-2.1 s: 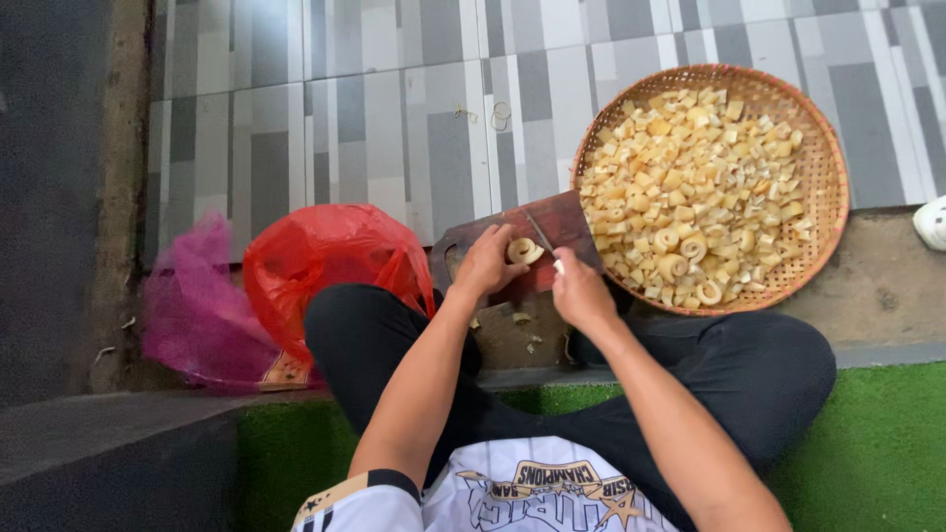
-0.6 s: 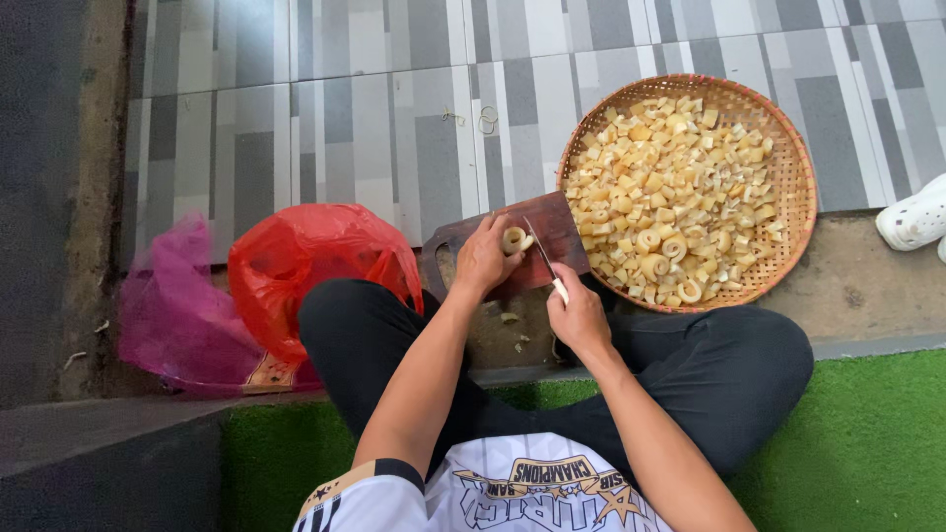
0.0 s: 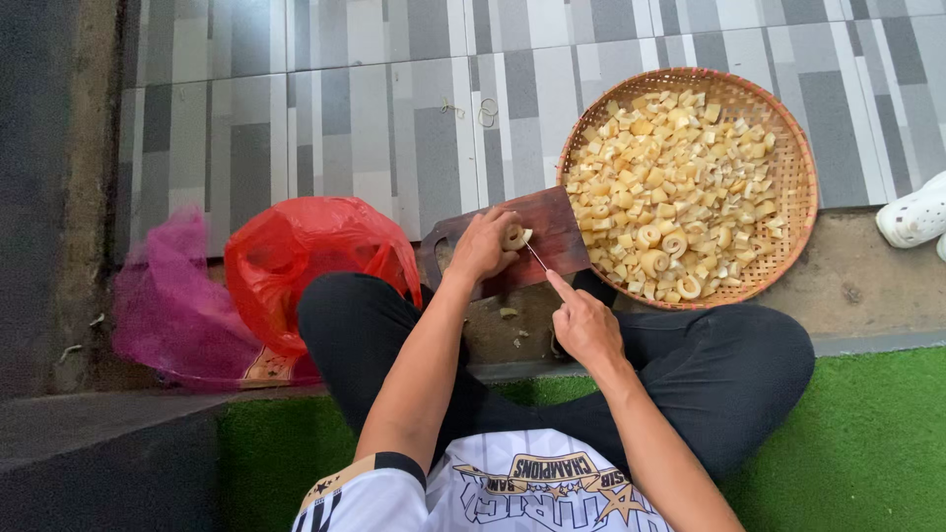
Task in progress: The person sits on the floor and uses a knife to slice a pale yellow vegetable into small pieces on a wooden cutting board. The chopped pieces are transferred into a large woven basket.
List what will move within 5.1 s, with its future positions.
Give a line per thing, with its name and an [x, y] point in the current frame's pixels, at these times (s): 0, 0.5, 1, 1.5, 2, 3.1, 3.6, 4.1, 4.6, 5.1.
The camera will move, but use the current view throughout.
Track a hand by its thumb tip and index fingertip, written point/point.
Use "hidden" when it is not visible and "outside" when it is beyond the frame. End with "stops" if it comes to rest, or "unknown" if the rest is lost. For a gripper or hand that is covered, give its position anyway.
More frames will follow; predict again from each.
left hand: [512, 256]/[518, 221] [512, 247]/[525, 233] [512, 239]/[514, 216] [499, 226]/[506, 214] [498, 228]/[505, 214] [501, 241]/[512, 226] [505, 242]/[506, 222] [506, 245]/[506, 226] [491, 246]/[504, 233] [502, 255]/[508, 224]
right hand: [564, 309]/[550, 269] [564, 307]/[550, 270] [561, 307]/[548, 269] [557, 307]/[545, 267] [557, 303]/[543, 265] [558, 304]/[547, 265] [555, 306]/[542, 266] [555, 303]/[541, 267] [550, 297]/[534, 265] [545, 294]/[537, 256]

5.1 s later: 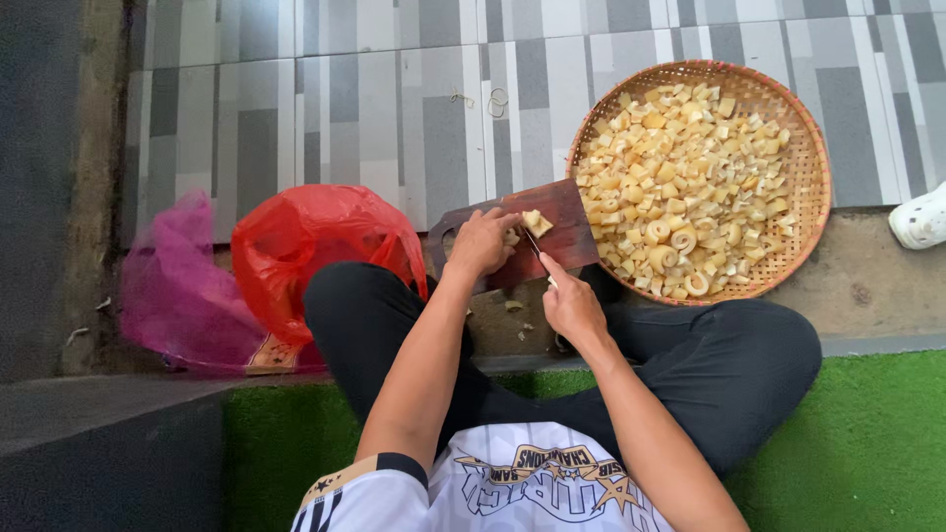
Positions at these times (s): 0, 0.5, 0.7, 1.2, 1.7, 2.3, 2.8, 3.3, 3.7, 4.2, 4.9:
white-handled knife: [542, 259] [561, 248] [596, 240] [550, 266] [549, 265] [545, 265] [546, 265] [541, 266] stops
left hand: [510, 249]/[518, 218] [512, 254]/[515, 224] [511, 249]/[522, 227] [514, 245]/[508, 227] [507, 241]/[510, 227] [506, 242]/[508, 227] [508, 236]/[505, 228] [510, 247]/[510, 226] [510, 246]/[508, 228] [508, 244]/[509, 231] [498, 242]/[498, 222]
right hand: [553, 289]/[547, 251] [570, 277]/[569, 241] [586, 263]/[593, 227] [569, 299]/[555, 262] [570, 298]/[555, 263] [561, 293]/[549, 262] [565, 297]/[553, 261] [561, 298]/[545, 263] stops

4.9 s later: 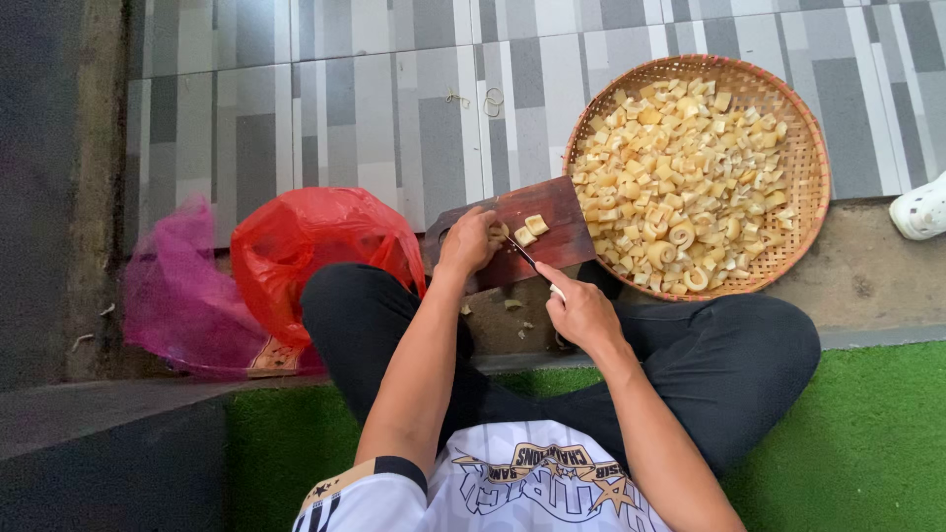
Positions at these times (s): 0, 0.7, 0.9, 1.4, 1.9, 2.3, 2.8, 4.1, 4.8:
white-handled knife: [535, 265] [528, 262] [526, 262] [523, 263] [515, 269] [510, 264] [584, 238] [542, 266] [530, 252]
pale yellow vegetable ring: [497, 232] [497, 233] [496, 233] [503, 238] [499, 248] [493, 251] [506, 253] [514, 234] [520, 230]
left hand: [496, 244]/[495, 224] [500, 240]/[494, 226] [499, 236]/[493, 225] [499, 240]/[494, 228] [495, 250]/[489, 235] [489, 258]/[488, 242] [504, 259]/[503, 241] [513, 237]/[511, 233] [507, 238]/[517, 229]
right hand: [554, 295]/[540, 262] [546, 296]/[534, 260] [542, 296]/[531, 261] [539, 301]/[526, 263] [528, 303]/[521, 266] [519, 298]/[512, 259] [572, 260]/[587, 232] [559, 301]/[548, 263] [544, 288]/[537, 253]

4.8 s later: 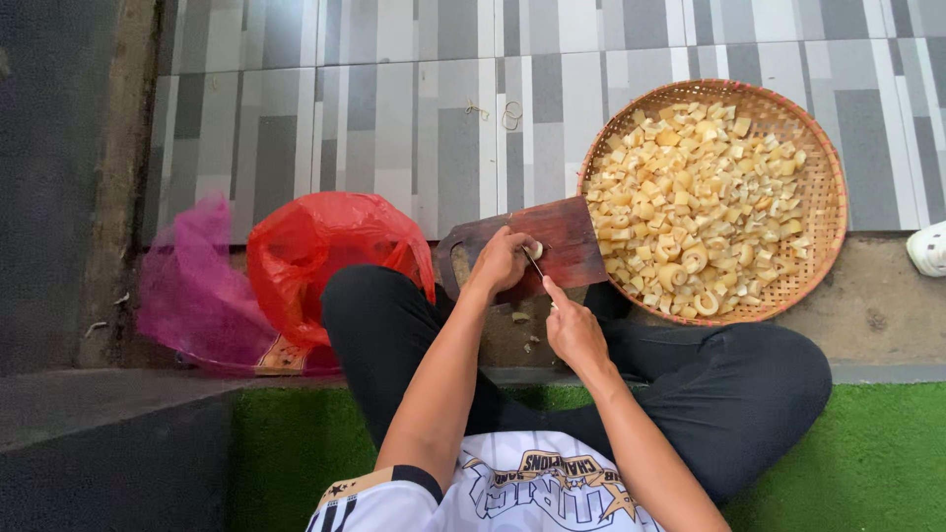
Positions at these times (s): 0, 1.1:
white-handled knife: [541, 273] [731, 200]
left hand: [519, 257]/[530, 249] [606, 280]/[607, 262]
right hand: [554, 311]/[548, 275] [741, 230]/[736, 189]

